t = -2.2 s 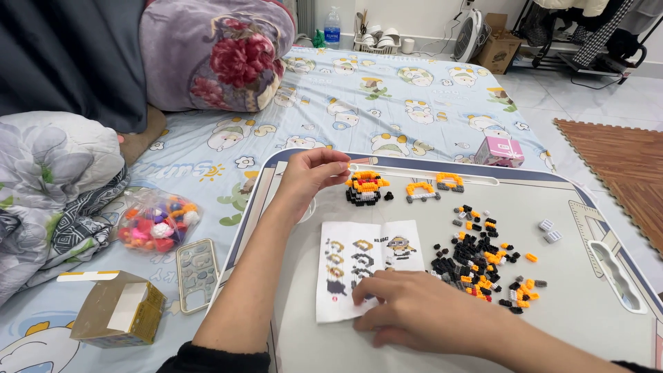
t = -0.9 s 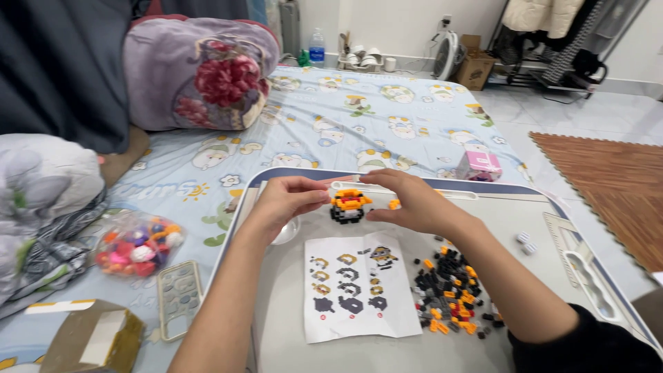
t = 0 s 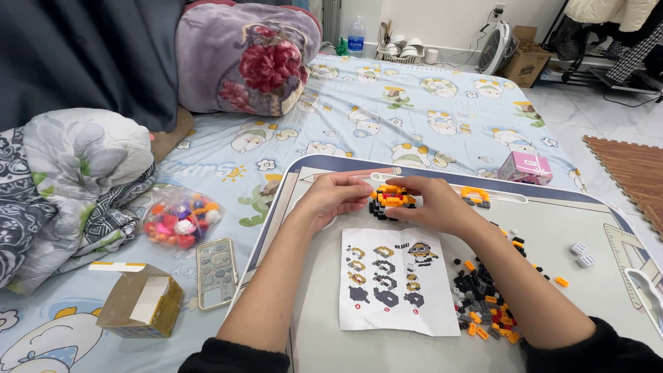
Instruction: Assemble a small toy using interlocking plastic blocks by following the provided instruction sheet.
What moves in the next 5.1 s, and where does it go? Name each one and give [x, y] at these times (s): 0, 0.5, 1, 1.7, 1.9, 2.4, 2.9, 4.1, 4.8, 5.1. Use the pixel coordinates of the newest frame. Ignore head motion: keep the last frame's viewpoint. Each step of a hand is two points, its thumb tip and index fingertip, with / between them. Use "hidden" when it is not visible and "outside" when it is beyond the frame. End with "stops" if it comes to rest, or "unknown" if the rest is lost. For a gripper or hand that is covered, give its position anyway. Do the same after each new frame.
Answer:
left hand: [371, 191]/[370, 187] [363, 223]/[364, 214] [363, 212]/[365, 195] [375, 204]/[376, 197] [376, 202]/[376, 195] [379, 199]/[380, 195] stops
right hand: [391, 218]/[392, 183] [418, 195]/[418, 175] [438, 210]/[433, 192] [397, 214]/[395, 183] [396, 213]/[393, 186] [401, 203]/[395, 183] [395, 207]/[380, 184] [392, 209]/[383, 194] stops

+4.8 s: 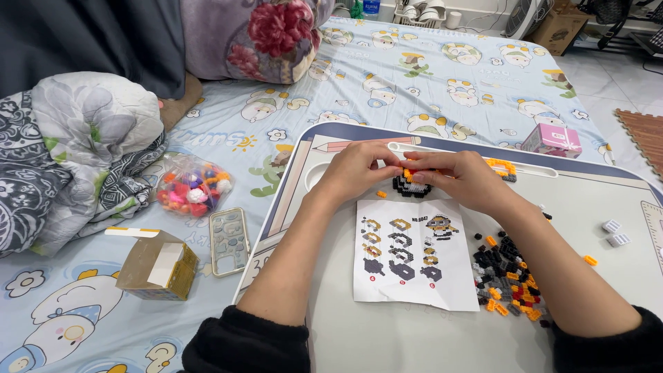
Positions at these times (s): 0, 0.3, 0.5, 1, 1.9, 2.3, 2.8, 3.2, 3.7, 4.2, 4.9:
orange and dark gray block arch: [501, 169] [501, 169] [501, 169] [501, 169] [501, 169] [501, 169] [501, 169] [501, 169] [502, 166] [501, 172] [516, 179]
left hand: [397, 171]/[401, 168] [397, 170]/[401, 170] [397, 169]/[403, 168] [399, 167]/[402, 169] [397, 178]/[398, 174] [397, 179]/[399, 173] [396, 182]/[399, 176] [393, 178]/[396, 168] [382, 195]/[385, 196] [381, 197]/[382, 197] [382, 195]/[384, 188]
right hand: [413, 181]/[403, 165] [412, 180]/[402, 165] [412, 180]/[402, 164] [413, 181]/[404, 165] [414, 180]/[406, 154] [414, 180]/[406, 153] [414, 177]/[402, 160] [490, 152]/[481, 137] [496, 171]/[489, 164] [498, 177]/[489, 165] [417, 190]/[418, 161]

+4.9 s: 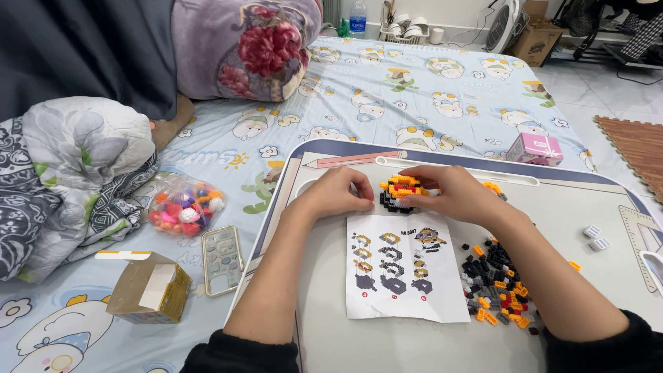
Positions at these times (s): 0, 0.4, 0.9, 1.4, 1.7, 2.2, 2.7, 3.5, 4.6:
small orange brick: hidden hidden hidden hidden hidden hidden [385, 190] [369, 200] hidden
left hand: [370, 209]/[371, 202] [370, 199]/[371, 191] [371, 199]/[375, 191] [366, 191]/[371, 180] [369, 184]/[372, 170] [376, 185]/[377, 171] [378, 191]/[379, 178] [387, 191]/[392, 190] [380, 201]/[379, 188]
right hand: [402, 204]/[403, 174] [404, 197]/[396, 187] [403, 198]/[397, 190] [406, 203]/[400, 191] [406, 206]/[402, 192] [405, 207]/[401, 193] [404, 207]/[400, 193] [403, 205]/[399, 194] [406, 201]/[404, 190]

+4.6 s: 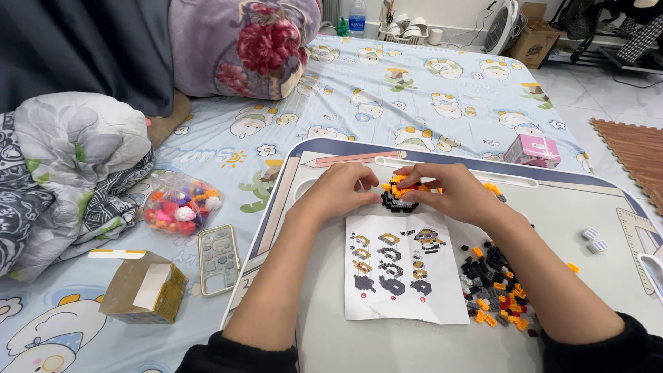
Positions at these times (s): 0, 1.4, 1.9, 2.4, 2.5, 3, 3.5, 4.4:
left hand: [378, 199]/[377, 186] [374, 183]/[378, 178] [379, 184]/[383, 171] [384, 191]/[387, 178] [382, 192]/[386, 180] [378, 188]/[387, 186] [384, 195]/[387, 180] [391, 193]/[392, 181]

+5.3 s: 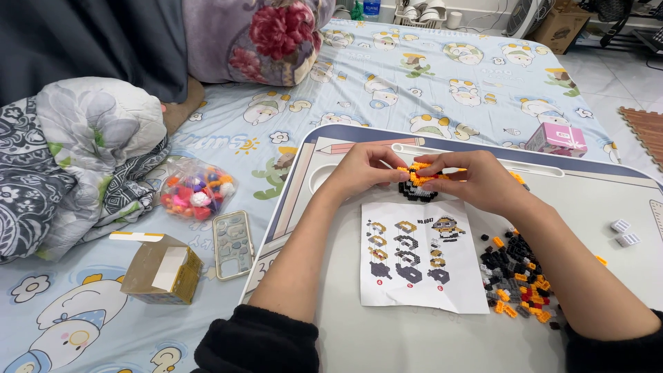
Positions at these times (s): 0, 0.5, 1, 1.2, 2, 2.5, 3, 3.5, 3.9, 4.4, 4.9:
orange and dark gray block arch: [518, 179] [518, 179] [518, 179] [518, 179] [518, 179] [518, 179] [518, 179] [518, 179] [518, 179] [518, 179] [505, 184]
left hand: [407, 181]/[407, 168] [406, 182]/[406, 169] [407, 181]/[407, 168] [408, 181]/[407, 168] [407, 182]/[406, 169] [407, 182]/[407, 169] [407, 181]/[406, 169] [408, 190]/[408, 173] [417, 202]/[416, 164] [422, 213]/[414, 166] [419, 201]/[412, 176]
right hand: [425, 191]/[420, 177] [424, 191]/[420, 177] [424, 191]/[419, 177] [425, 191]/[420, 177] [424, 190]/[419, 177] [425, 191]/[420, 177] [423, 189]/[420, 174] [424, 193]/[419, 169] [423, 192]/[415, 162] [506, 177]/[499, 156] [514, 193]/[493, 178]

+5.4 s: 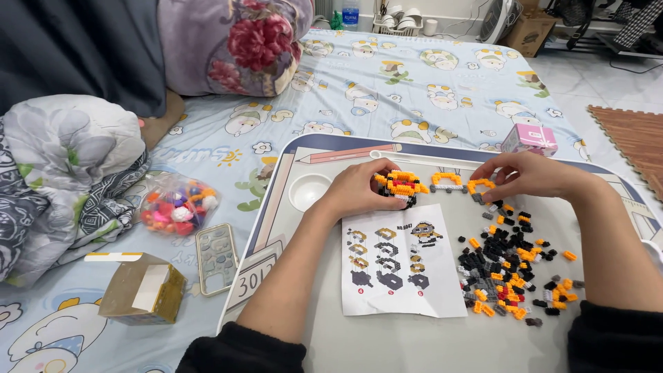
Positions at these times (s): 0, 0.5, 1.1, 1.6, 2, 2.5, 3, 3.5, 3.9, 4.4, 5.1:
partly built orange, black and red block figure: [399, 188] [401, 188] [402, 190] [407, 195] stops
orange and dark gray block arch: [481, 188] [485, 186] [470, 158] [453, 180] [450, 184] [440, 179] [429, 172] [431, 173] [425, 177] [428, 173] [429, 167]
left hand: [405, 206]/[399, 182] [405, 205]/[400, 180] [402, 210]/[405, 183] [404, 207]/[404, 167] [404, 183]/[394, 168] [383, 250]/[394, 244] [393, 218]/[401, 207] [396, 190]/[399, 176] [396, 186]/[401, 174] [399, 184]/[403, 173] [401, 190]/[402, 176]
right hand: [483, 196]/[474, 185] [482, 201]/[476, 183] [470, 169]/[460, 154] [424, 195]/[418, 178] [425, 194]/[418, 182] [433, 175]/[428, 171] [429, 166]/[420, 162] [426, 175]/[410, 157] [420, 188]/[406, 162] [424, 181]/[409, 160] [423, 183]/[407, 161]

